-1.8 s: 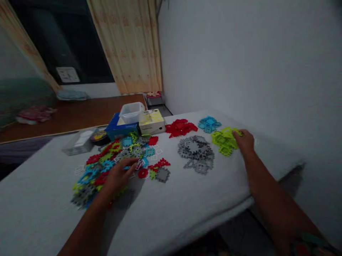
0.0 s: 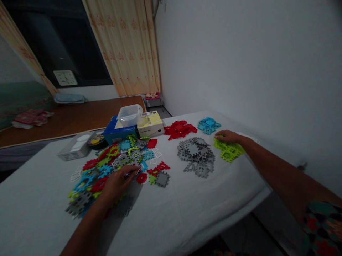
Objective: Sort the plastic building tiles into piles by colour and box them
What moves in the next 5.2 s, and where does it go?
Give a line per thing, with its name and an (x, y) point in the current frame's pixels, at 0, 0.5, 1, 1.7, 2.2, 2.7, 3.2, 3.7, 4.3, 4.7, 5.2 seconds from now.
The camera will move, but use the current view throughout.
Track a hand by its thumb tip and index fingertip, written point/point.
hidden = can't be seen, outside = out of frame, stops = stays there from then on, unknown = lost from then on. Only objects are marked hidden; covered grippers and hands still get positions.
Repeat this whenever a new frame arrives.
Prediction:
grey square tile: (162, 179) (162, 179) (162, 181) (187, 140) hidden hidden hidden hidden hidden hidden hidden
left hand: (139, 173)/(140, 170) (135, 175)/(139, 171) (126, 170)/(132, 168) (130, 176)/(136, 175) (131, 176)/(134, 170) (134, 180)/(134, 178) (137, 176)/(140, 173) (132, 173)/(137, 170) (138, 181)/(142, 173) (128, 173)/(132, 167) (123, 173)/(128, 167)
right hand: (213, 134)/(216, 135) (168, 154)/(163, 150) (164, 187)/(151, 171) (188, 140)/(188, 139) (168, 152)/(166, 152) (158, 170)/(154, 170) (150, 174)/(146, 169) (180, 149)/(179, 148) (159, 170)/(156, 167) (154, 169)/(152, 169) (163, 161)/(159, 161)

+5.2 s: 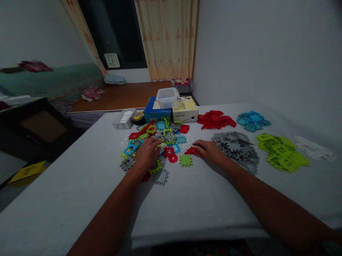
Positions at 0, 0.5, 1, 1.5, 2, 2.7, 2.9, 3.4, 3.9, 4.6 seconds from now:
red triangular tile: (196, 149) (207, 126) (227, 118) hidden hidden hidden hidden hidden hidden hidden
red triangular tile: (190, 152) (190, 152) (190, 152) (188, 153) (195, 149) (203, 120) hidden hidden hidden hidden
red open-frame tile: (167, 152) (167, 152) (167, 152) (167, 152) (169, 149) (169, 147) (173, 148) (209, 115) hidden hidden
left hand: (159, 148)/(163, 143) (162, 149)/(166, 147) (161, 148)/(165, 147) (168, 156)/(171, 149) (167, 151)/(168, 149) (165, 148)/(165, 147) (168, 150)/(168, 149) (165, 148)/(167, 147) (146, 141)/(149, 138) (143, 145)/(148, 143)
right hand: (196, 147)/(192, 146) (214, 127)/(211, 125) (228, 115)/(227, 114) (193, 154)/(187, 152) (197, 147)/(194, 146) (200, 119)/(198, 118) (177, 148)/(172, 143) (207, 114)/(208, 115) (208, 114)/(207, 112) (176, 153)/(170, 145)

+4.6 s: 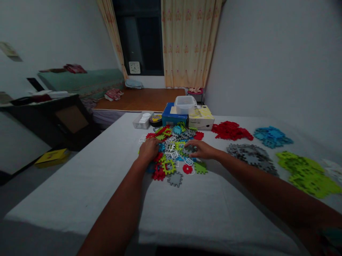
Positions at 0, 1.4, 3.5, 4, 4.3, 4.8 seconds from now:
blue plastic tile: hidden (194, 138) (277, 130) hidden hidden hidden
small lime green tile: hidden hidden hidden (192, 144) (195, 143) (301, 147)
left hand: (160, 145)/(163, 143) (164, 145)/(165, 142) (171, 147)/(168, 145) (182, 155)/(185, 146) (181, 152)/(183, 144) (177, 149)/(178, 147)
right hand: (190, 157)/(185, 148) (192, 135)/(191, 133) (283, 124)/(280, 123) (194, 147)/(189, 143) (197, 146)/(194, 143) (306, 149)/(309, 147)

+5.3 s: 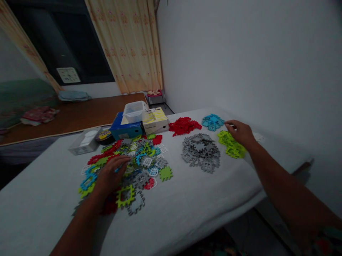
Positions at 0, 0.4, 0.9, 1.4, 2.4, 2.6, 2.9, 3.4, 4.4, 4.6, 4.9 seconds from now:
grey toothed tile: hidden hidden hidden (152, 170) (169, 146) (194, 133) (201, 139) hidden hidden hidden hidden
left hand: (129, 164)/(132, 160) (126, 167)/(132, 164) (130, 168)/(136, 165) stops
right hand: (227, 126)/(225, 125) (161, 169)/(155, 165) (154, 165)/(150, 163) (156, 166)/(152, 159) (172, 144)/(171, 142) (196, 129)/(195, 130) (200, 133)/(200, 133) (197, 144)/(194, 142) (163, 169)/(162, 168) (163, 167)/(163, 166) (164, 164)/(163, 161)

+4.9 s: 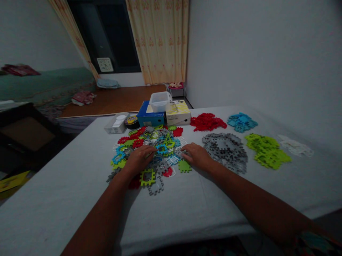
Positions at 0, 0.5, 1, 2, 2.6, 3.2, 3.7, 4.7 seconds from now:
grey toothed tile: (181, 153) (189, 139) (211, 137) hidden hidden hidden hidden hidden
grey plastic tile: hidden hidden hidden (173, 152) (219, 134) hidden hidden hidden
lime green solid square tile: (184, 166) (184, 166) (184, 166) (184, 166) (184, 166) (185, 166) (183, 157) hidden
right hand: (182, 156)/(181, 152) (191, 145)/(189, 141) (211, 135)/(213, 134) (176, 153)/(172, 150) (221, 128)/(222, 130) (184, 174)/(179, 160) (184, 156)/(184, 158) (233, 128)/(230, 127)

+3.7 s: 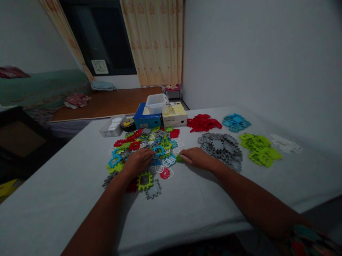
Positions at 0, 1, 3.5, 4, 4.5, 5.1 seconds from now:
blue square frame tile: (159, 151) (159, 151) (159, 151) (159, 151) (158, 155) (178, 159)
left hand: (152, 157)/(156, 155) (152, 156)/(155, 155) (139, 150)/(142, 147) (140, 150)/(143, 147) (142, 152)/(146, 149) (143, 152)/(146, 149)
right hand: (181, 158)/(182, 159) (228, 129)/(225, 128) unknown

